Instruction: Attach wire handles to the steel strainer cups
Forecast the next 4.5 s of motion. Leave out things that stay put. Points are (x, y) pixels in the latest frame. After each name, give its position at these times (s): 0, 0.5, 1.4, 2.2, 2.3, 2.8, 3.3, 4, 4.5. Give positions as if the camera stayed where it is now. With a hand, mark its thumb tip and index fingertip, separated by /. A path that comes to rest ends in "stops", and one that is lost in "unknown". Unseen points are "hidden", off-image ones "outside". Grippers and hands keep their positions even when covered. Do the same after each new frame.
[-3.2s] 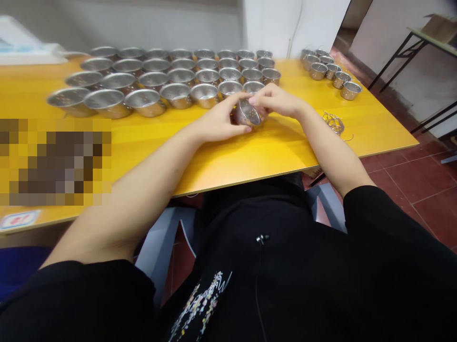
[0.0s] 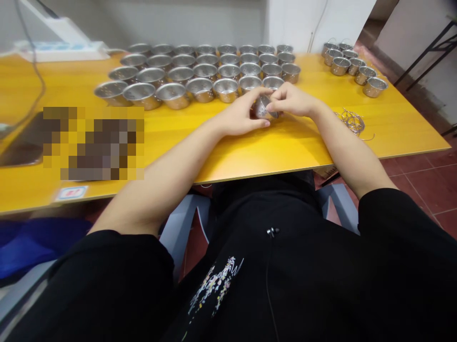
steel strainer cup: (264, 107) (262, 108) (263, 115) (263, 120) (263, 120) (258, 106) (258, 107) (257, 106) (253, 97)
curved wire handle: (269, 102) (264, 97) (266, 94) (267, 89) (267, 89) (269, 91) (268, 98) (264, 103) (264, 99)
left hand: (275, 131)/(274, 96) (272, 131)/(274, 85) (271, 135)/(273, 87) (266, 110)/(264, 87) (268, 125)/(266, 93) (267, 128)/(268, 90) (269, 130)/(272, 95) (270, 129)/(273, 95) (262, 107)/(262, 86)
right hand: (260, 115)/(281, 109) (256, 106)/(274, 110) (257, 90)/(270, 94) (256, 82)/(268, 85) (256, 82)/(268, 86) (262, 81)/(270, 86) (249, 90)/(275, 103) (251, 104)/(271, 110) (247, 93)/(266, 102)

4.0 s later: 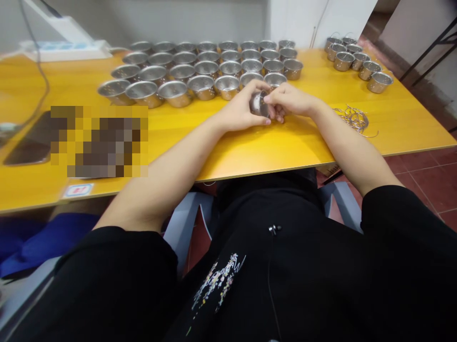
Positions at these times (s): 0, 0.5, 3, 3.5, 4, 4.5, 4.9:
steel strainer cup: (259, 104) (254, 94) (251, 94) stops
left hand: (272, 127)/(275, 92) (264, 104)/(264, 82) (264, 96)/(259, 80) (267, 100)/(262, 80) unknown
right hand: (253, 101)/(273, 107) (249, 90)/(268, 99) (246, 109)/(261, 113) (249, 115)/(259, 115) (244, 101)/(263, 111) (246, 106)/(263, 114) (245, 109)/(264, 115)

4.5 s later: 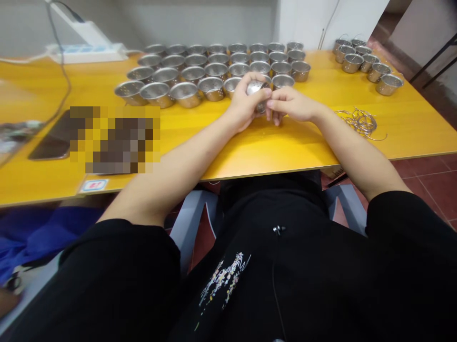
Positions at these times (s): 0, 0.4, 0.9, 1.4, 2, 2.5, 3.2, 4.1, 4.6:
right hand: (253, 107)/(270, 115) (253, 110)/(271, 116) (253, 109)/(269, 118) (253, 110)/(269, 118) (252, 109)/(267, 120) (251, 109)/(269, 119) (252, 109)/(267, 118) (252, 112)/(265, 116) (259, 84)/(277, 87)

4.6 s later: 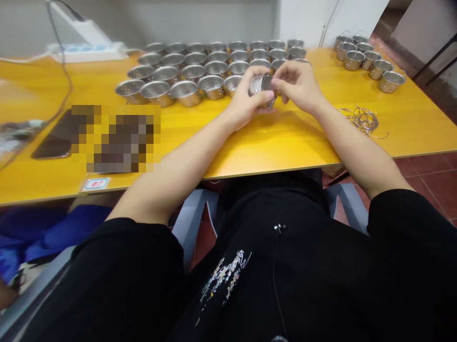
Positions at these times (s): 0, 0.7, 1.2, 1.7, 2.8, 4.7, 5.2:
steel strainer cup: (263, 88) (259, 86) (260, 84) (266, 92) (275, 106) (358, 75) (361, 70)
right hand: (259, 82)/(278, 85) (254, 99)/(273, 98) (263, 93)/(278, 89) (262, 94)/(277, 91) (267, 103)/(276, 98) (357, 74)/(360, 75) (353, 83)/(351, 78)

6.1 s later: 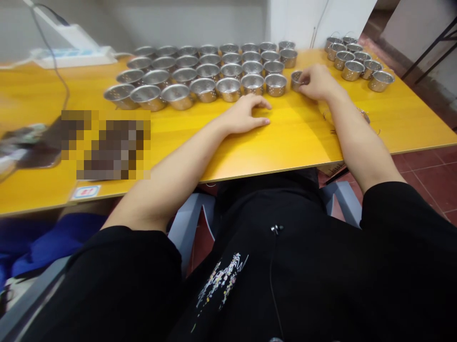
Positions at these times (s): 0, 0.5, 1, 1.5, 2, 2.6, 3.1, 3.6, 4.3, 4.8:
steel strainer cup: (299, 81) (304, 92) (291, 108) (269, 110) stops
curved wire handle: hidden hidden hidden hidden (330, 110) (322, 109) (325, 97) (325, 89) (328, 97) (293, 98)
left hand: (265, 124)/(268, 110) (265, 125)/(269, 106) (268, 129)/(269, 96) (270, 130)/(270, 96) (265, 127)/(268, 96) (266, 127)/(268, 96) (267, 128)/(269, 97) stops
right hand: (302, 91)/(298, 88) (309, 73)/(309, 78) (298, 82)/(295, 90) (288, 96)/(285, 99) (330, 105)/(329, 104) (324, 109)/(331, 110) (328, 104)/(325, 98) (324, 93)/(323, 87) (331, 101)/(329, 96) (282, 103)/(297, 81)

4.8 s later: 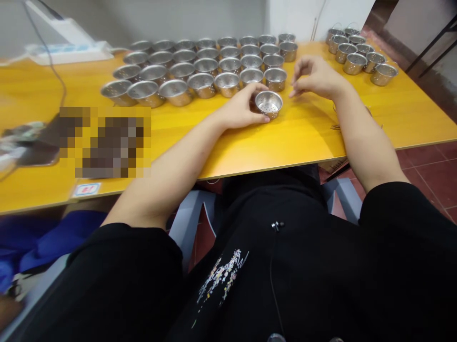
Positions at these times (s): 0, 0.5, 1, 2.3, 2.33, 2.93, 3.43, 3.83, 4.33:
steel strainer cup: (268, 104) (263, 98) (261, 96) (259, 98) (259, 98) (260, 99) (262, 100) (263, 97) (264, 96)
curved wire handle: (293, 93) (282, 88) (276, 82) (273, 89) (272, 89) (272, 90) (279, 82) stops
left hand: (268, 125)/(270, 94) (270, 116)/(265, 87) (268, 114)/(263, 85) (262, 117)/(271, 88) (262, 117)/(271, 88) (266, 119)/(271, 85) (271, 120)/(269, 82) (278, 110)/(271, 86) (273, 112)/(271, 84)
right hand: (281, 98)/(297, 74) (283, 85)/(284, 68) (277, 86)/(279, 79) (264, 89)/(279, 91) (264, 90)/(279, 91) (267, 94)/(275, 96) (272, 63)/(281, 79) (283, 53)/(285, 62) (281, 60)/(282, 67)

